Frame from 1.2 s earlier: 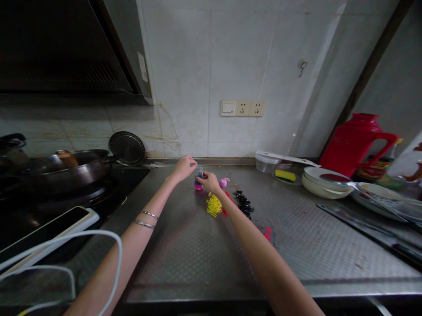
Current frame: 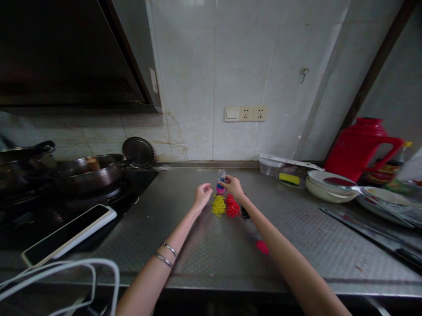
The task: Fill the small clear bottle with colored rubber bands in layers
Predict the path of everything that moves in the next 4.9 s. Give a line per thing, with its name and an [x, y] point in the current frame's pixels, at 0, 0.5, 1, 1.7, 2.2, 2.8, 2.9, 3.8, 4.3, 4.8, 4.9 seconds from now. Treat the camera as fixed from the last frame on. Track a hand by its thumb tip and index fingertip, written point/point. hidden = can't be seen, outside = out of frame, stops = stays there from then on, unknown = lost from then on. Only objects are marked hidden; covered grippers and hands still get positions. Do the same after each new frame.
pinch of yellow rubber bands: hidden hidden hidden hidden [217, 195] [219, 182] [219, 174] [217, 169] hidden hidden hidden
left hand: [211, 189]/[212, 184] [221, 180]/[220, 175] [219, 178]/[218, 173] [217, 181]/[217, 177] stops

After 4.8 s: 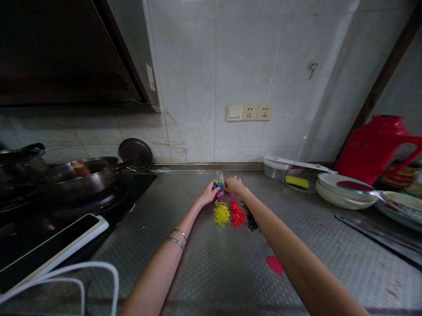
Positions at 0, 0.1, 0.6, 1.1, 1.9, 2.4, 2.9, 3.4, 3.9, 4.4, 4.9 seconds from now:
pinch of yellow rubber bands: hidden hidden hidden hidden hidden [220, 207] [218, 206] [219, 191] [219, 172] [221, 177] hidden
right hand: [225, 189]/[227, 188] [225, 190]/[226, 188] [226, 182]/[227, 181] [224, 170]/[222, 171] [228, 212]/[222, 205] [224, 213]/[221, 211] [222, 208]/[220, 208] [222, 191]/[221, 192] [221, 170]/[222, 170] [221, 171]/[220, 172] [221, 195]/[219, 195]

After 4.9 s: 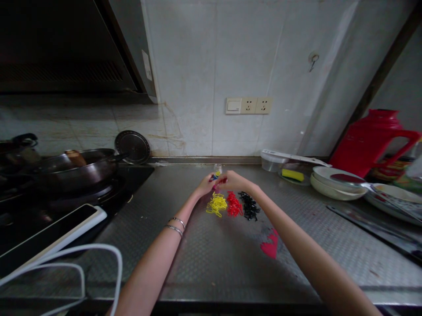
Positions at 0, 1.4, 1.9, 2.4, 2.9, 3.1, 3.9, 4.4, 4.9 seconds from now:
right hand: [218, 186]/[216, 186] [219, 197]/[217, 197] [218, 196]/[216, 196] [218, 189]/[217, 189] [222, 162]/[221, 162] [221, 162]/[219, 162] [219, 163]/[215, 162] [223, 164]/[220, 164] [223, 201]/[215, 195]

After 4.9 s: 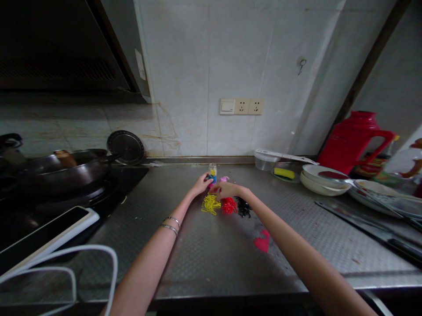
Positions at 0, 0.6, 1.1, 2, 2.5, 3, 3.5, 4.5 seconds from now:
left hand: [213, 180]/[213, 175] [213, 180]/[214, 175] [213, 180]/[214, 176] [212, 180]/[213, 176] [213, 180]/[214, 176] [213, 180]/[214, 175] [206, 181]/[208, 173] [202, 164]/[204, 165]
right hand: [218, 200]/[210, 194] [215, 199]/[210, 198] [214, 188]/[210, 188] [213, 163]/[212, 161] [216, 163]/[217, 164] [213, 175]/[214, 172] [211, 177]/[213, 175] [211, 177]/[214, 176]

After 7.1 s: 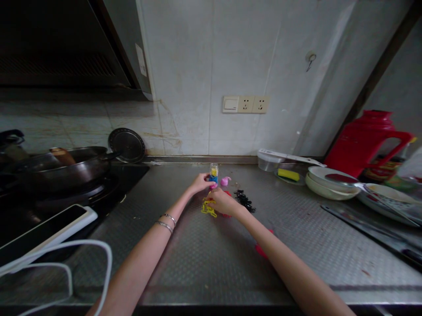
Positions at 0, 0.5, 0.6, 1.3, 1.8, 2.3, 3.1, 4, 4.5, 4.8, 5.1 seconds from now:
pinch of yellow rubber bands: hidden hidden [210, 199] [206, 199] [210, 194] [215, 159] hidden hidden hidden hidden hidden
left hand: [214, 184]/[215, 178] [215, 184]/[215, 178] [215, 184]/[216, 178] [215, 184]/[215, 179] [215, 183]/[215, 179] [215, 183]/[215, 179] [215, 184]/[216, 180] [214, 184]/[214, 180] [208, 190]/[211, 193] [211, 189]/[213, 189] [209, 194]/[212, 195]
right hand: [209, 203]/[206, 202] [209, 202]/[207, 201] [209, 201]/[207, 201] [208, 198]/[205, 197] [209, 190]/[207, 188] [215, 154]/[214, 155] [217, 159]/[215, 162] [213, 176]/[213, 173] stops

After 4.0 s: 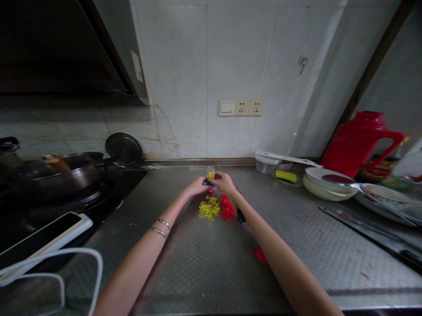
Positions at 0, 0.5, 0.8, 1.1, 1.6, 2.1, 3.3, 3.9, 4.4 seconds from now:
pinch of yellow rubber bands: hidden hidden hidden hidden hidden [216, 208] [208, 164] [212, 169] hidden
left hand: [212, 188]/[212, 184] [206, 194]/[208, 197] [208, 193]/[210, 193] [207, 198]/[209, 199] [215, 208]/[214, 205] [215, 213]/[218, 210] [209, 166]/[208, 165] [213, 167]/[212, 166] [207, 166]/[207, 164]

